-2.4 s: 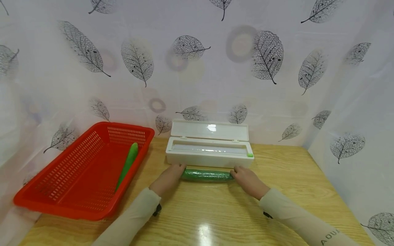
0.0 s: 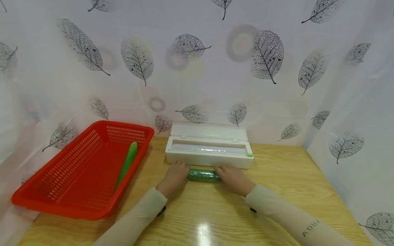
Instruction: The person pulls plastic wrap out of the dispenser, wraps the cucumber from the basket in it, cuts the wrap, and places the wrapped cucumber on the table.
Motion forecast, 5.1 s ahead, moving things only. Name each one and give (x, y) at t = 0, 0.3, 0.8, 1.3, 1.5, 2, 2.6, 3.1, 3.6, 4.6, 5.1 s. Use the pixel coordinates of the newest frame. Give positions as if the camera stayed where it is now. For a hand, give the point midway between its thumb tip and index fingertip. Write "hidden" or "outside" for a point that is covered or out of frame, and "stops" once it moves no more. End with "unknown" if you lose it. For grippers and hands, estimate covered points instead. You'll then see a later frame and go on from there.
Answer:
green cucumber: (209, 176) (209, 176) (213, 177) (232, 180) (245, 182) (271, 185) (289, 183) (291, 182) (294, 183) stops
left hand: (187, 175) (189, 173) (184, 154) (184, 153) (184, 153) (184, 153) (184, 153) (184, 153) (188, 152) (193, 152) (191, 147)
right hand: (217, 175) (211, 176) (216, 180) (234, 183) (246, 185) (272, 187) (290, 185) (292, 183) (263, 162) (229, 154) (229, 149)

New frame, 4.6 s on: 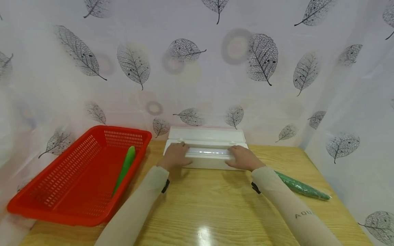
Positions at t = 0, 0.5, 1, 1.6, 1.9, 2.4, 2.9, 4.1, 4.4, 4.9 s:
left hand: (190, 154) (189, 150) (181, 148) (179, 145) (178, 145) (177, 143) (176, 141) (175, 143) (174, 144) (173, 147)
right hand: (227, 156) (227, 151) (235, 152) (238, 149) (238, 148) (239, 146) (241, 143) (244, 143) (245, 143) (247, 144)

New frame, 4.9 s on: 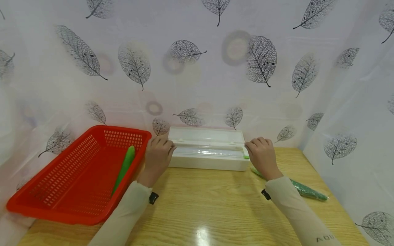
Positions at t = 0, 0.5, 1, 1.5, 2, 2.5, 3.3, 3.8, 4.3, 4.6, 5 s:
clear plastic wrap sheet: (209, 148) (209, 149) (210, 151) (210, 153) (210, 152) (210, 151) (211, 151) (211, 155) (209, 170) (208, 176) (207, 177)
left hand: (173, 147) (172, 148) (171, 151) (171, 154) (171, 154) (170, 152) (169, 150) (169, 155) (167, 187) (168, 198) (167, 199)
right hand: (246, 145) (247, 147) (249, 149) (249, 152) (251, 151) (253, 148) unknown

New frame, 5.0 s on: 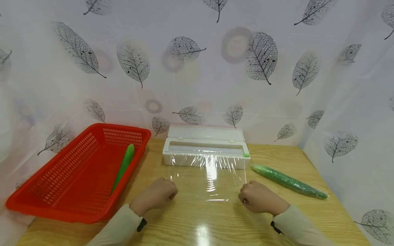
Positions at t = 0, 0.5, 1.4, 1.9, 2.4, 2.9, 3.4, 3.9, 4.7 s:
left hand: (167, 198) (166, 197) (169, 198) (171, 198) (172, 197) (171, 183) (132, 141) (125, 150) (126, 167)
right hand: (246, 203) (246, 202) (240, 201) (242, 199) (241, 186) (247, 146) stops

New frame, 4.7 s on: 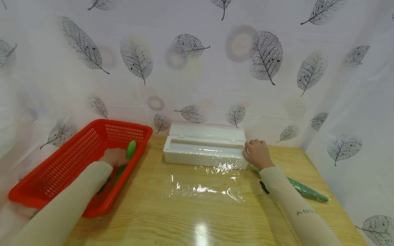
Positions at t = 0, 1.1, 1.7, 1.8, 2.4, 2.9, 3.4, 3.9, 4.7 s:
green cucumber: (124, 163) (108, 141) (132, 135) (141, 137) (175, 148) (197, 157) (203, 163) (206, 163) (205, 179)
left hand: (127, 163) (117, 140) (145, 133) (155, 135) (188, 148) (205, 158) (211, 164) (210, 164) (196, 178)
right hand: (246, 148) (246, 148) (246, 147) (246, 148) (243, 143) (224, 155) (219, 165) (222, 167) (222, 181)

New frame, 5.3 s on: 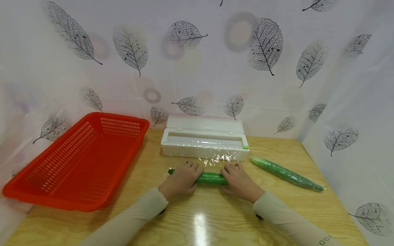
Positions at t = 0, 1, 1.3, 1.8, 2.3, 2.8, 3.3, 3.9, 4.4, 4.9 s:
left hand: (198, 177) (198, 176) (198, 177) (197, 177) (197, 178) (199, 178) (200, 179) (202, 179) (204, 183) (201, 177)
right hand: (222, 182) (221, 182) (220, 182) (220, 182) (234, 181) (242, 190) (239, 194) (241, 191) (240, 186) (239, 183)

